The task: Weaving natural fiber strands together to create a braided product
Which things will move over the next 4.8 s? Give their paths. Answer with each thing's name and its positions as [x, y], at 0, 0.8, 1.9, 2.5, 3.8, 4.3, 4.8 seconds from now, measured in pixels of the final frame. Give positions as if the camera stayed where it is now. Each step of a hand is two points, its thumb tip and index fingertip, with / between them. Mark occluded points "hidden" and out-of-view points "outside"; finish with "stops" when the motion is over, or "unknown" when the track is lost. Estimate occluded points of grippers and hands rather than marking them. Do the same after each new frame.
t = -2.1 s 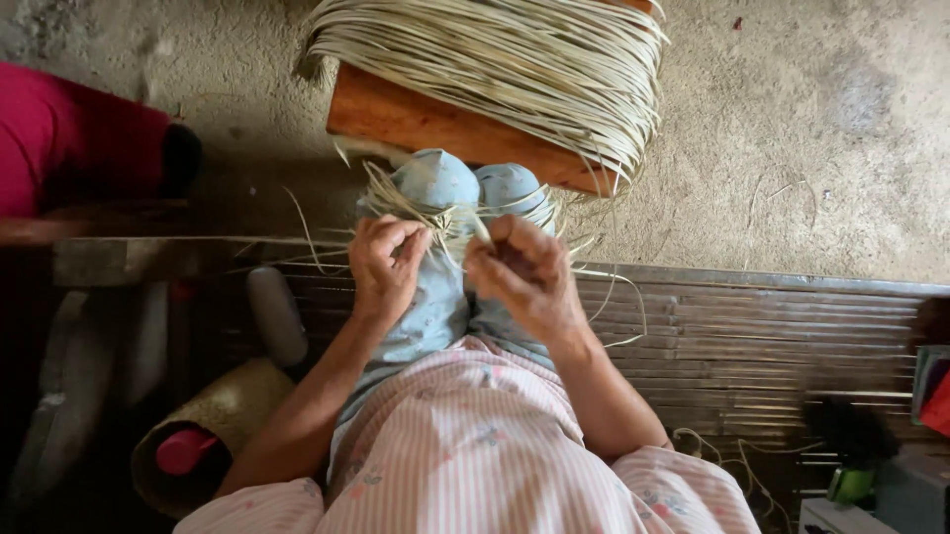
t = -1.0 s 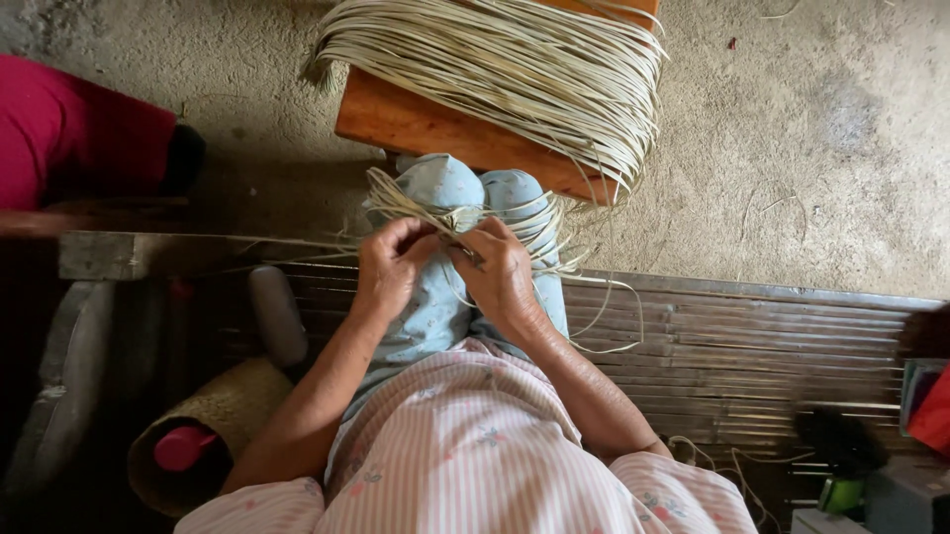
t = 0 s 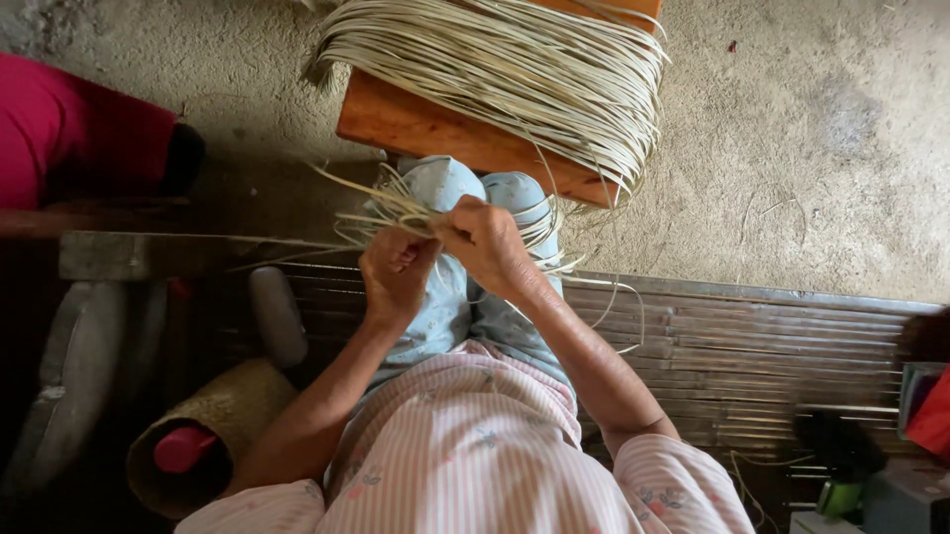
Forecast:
partly braided fiber piece with loose strand ends: [435, 227] [449, 236] [449, 234] [442, 230] [453, 236] [454, 236] [445, 233]
right hand: [436, 238]/[434, 228] [457, 257]/[467, 248] [454, 261]/[460, 259] [443, 250]/[450, 237] [458, 269]/[477, 264] [458, 263]/[477, 275] [451, 248]/[461, 263]

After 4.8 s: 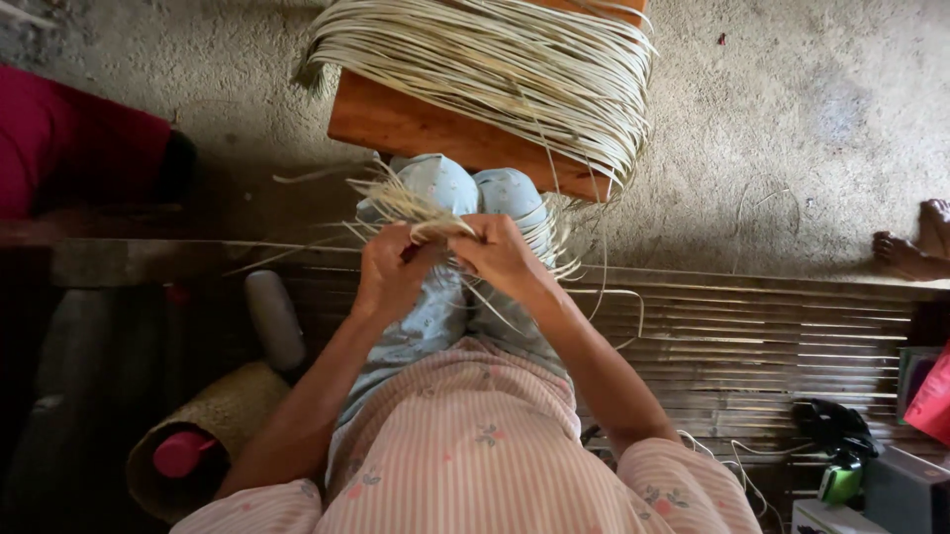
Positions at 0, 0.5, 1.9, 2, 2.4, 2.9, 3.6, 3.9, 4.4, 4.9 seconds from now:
left hand: [436, 248]/[432, 252] [440, 244]/[434, 245] [433, 219]/[435, 218] [411, 185]/[415, 188] [321, 138]/[337, 168] [441, 249]/[419, 251] [450, 251]/[437, 240] stops
right hand: [445, 247]/[455, 261] [617, 172]/[635, 153] [441, 286]/[426, 265] [446, 284]/[429, 266] [451, 282]/[436, 266] [452, 272]/[442, 250] [456, 267]/[454, 242] stops

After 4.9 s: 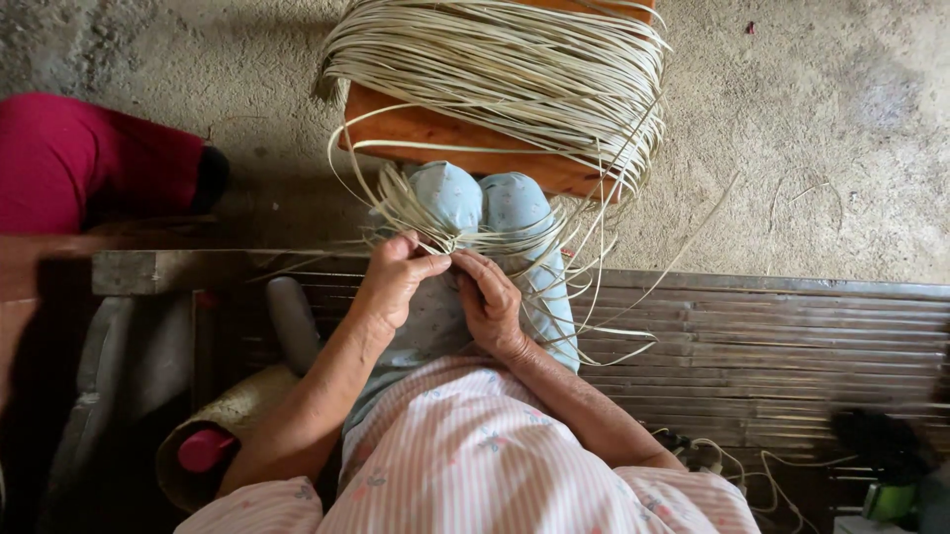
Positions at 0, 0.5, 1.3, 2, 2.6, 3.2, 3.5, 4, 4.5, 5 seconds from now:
left hand: [459, 262]/[444, 252] [440, 256]/[431, 246] [437, 250]/[433, 244] [449, 249]/[438, 248] [439, 244]/[434, 252] [426, 242]/[415, 248] [439, 240]/[426, 255] [411, 239]/[391, 237] [428, 258]/[417, 269] [437, 248]/[418, 259]
right hand: [459, 274]/[453, 255] [452, 275]/[446, 249] [444, 238]/[434, 237] [430, 232]/[431, 230] [434, 240]/[439, 233] [365, 304]/[356, 298] [413, 279]/[419, 269] [442, 277]/[440, 269] stops

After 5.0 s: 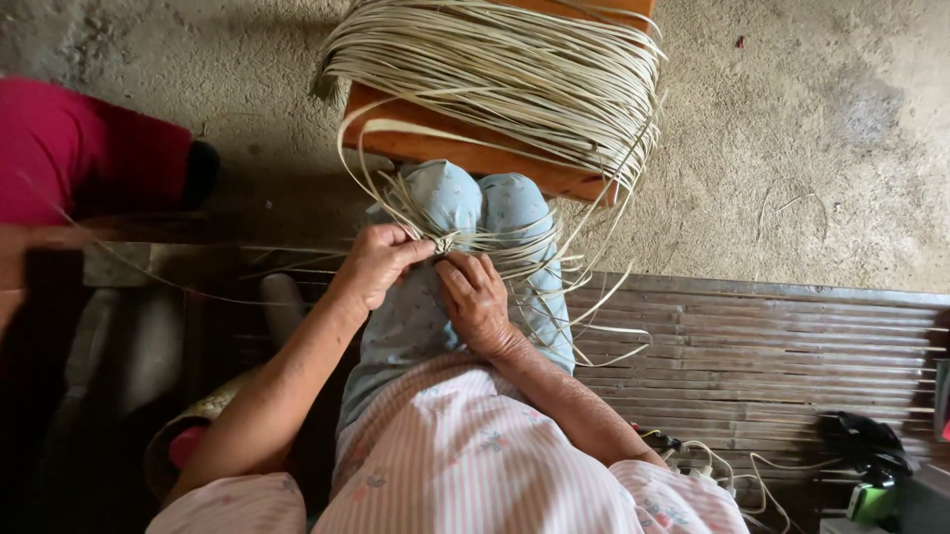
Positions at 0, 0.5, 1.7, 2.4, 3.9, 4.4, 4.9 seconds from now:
left hand: [436, 245]/[417, 256] [434, 245]/[419, 251] [436, 263]/[432, 259] [429, 256]/[431, 253] [439, 267]/[436, 263] stops
right hand: [440, 275]/[434, 265] [446, 268]/[442, 246] [433, 239]/[433, 232] [430, 261]/[430, 245] [453, 283]/[461, 292] [454, 277]/[462, 276] [458, 262]/[465, 259]

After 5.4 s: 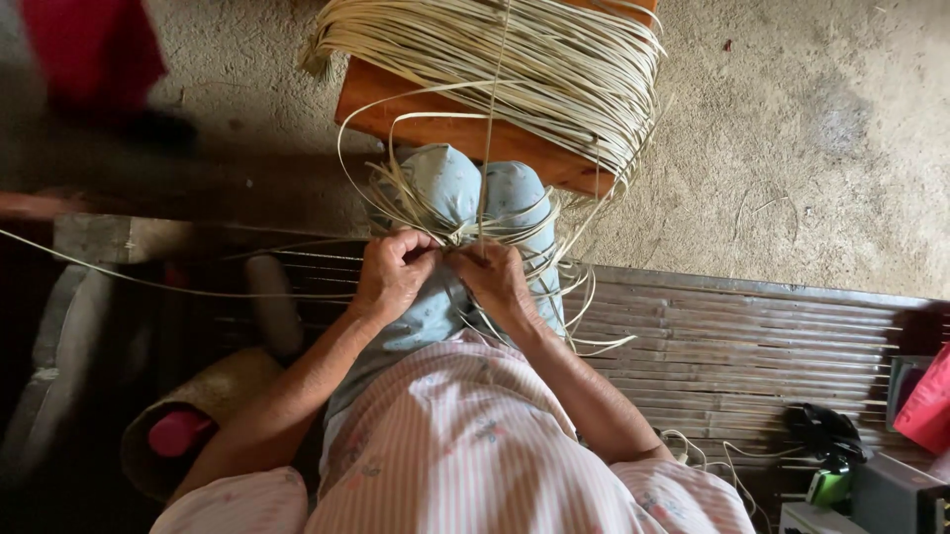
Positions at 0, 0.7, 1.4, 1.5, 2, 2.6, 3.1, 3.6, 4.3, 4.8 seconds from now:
right hand: [447, 266]/[450, 270] [447, 260]/[451, 258] [448, 242]/[432, 221] [440, 241]/[435, 222] [443, 275]/[459, 275] [448, 263]/[457, 268] [458, 258]/[453, 267] [443, 241]/[439, 229] [444, 248]/[454, 251] [458, 278]/[466, 275]

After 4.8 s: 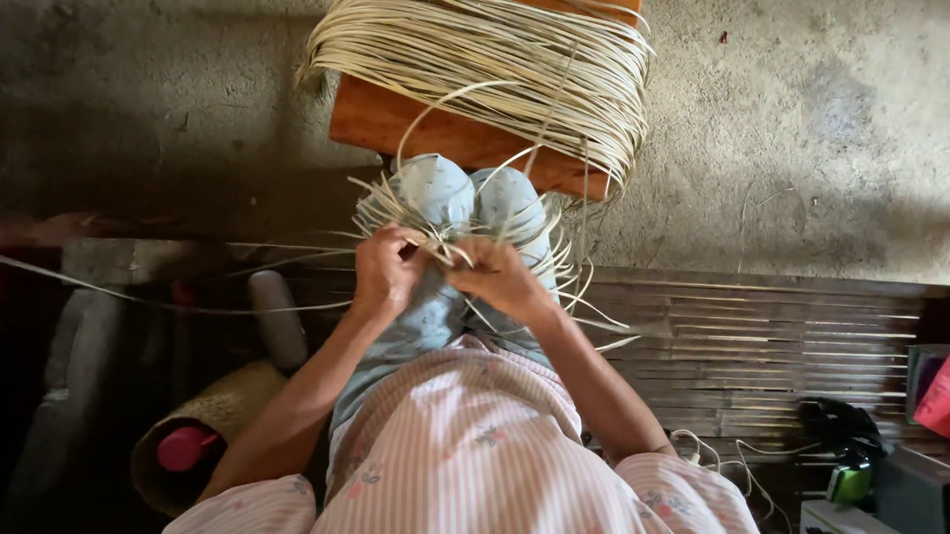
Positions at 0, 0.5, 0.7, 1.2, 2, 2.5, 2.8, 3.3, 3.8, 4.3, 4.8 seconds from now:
partly braided fiber piece with loose strand ends: [442, 242] [448, 243] [449, 245] [444, 248] [466, 242] stops
single pale fiber strand: hidden hidden hidden hidden hidden hidden [522, 130] [634, 138] [488, 192] [486, 231] [554, 198]
left hand: [432, 249]/[426, 246] [438, 249]/[430, 245] [436, 247]/[418, 236] [392, 152]/[389, 160] [443, 249]/[424, 252] [404, 247]/[402, 246] [404, 244]/[405, 243] [398, 245]/[399, 246] [496, 244]/[505, 249] [385, 108]/[385, 121] [456, 209]/[457, 215]
right hand: [450, 281]/[457, 278] [660, 214]/[725, 212] [575, 260]/[592, 240] [452, 288]/[436, 274] [551, 280]/[550, 276] [513, 132]/[518, 131] [511, 133]/[516, 136] [638, 123]/[643, 128] [492, 300]/[487, 292] [580, 354]/[577, 349] [587, 301]/[592, 296]

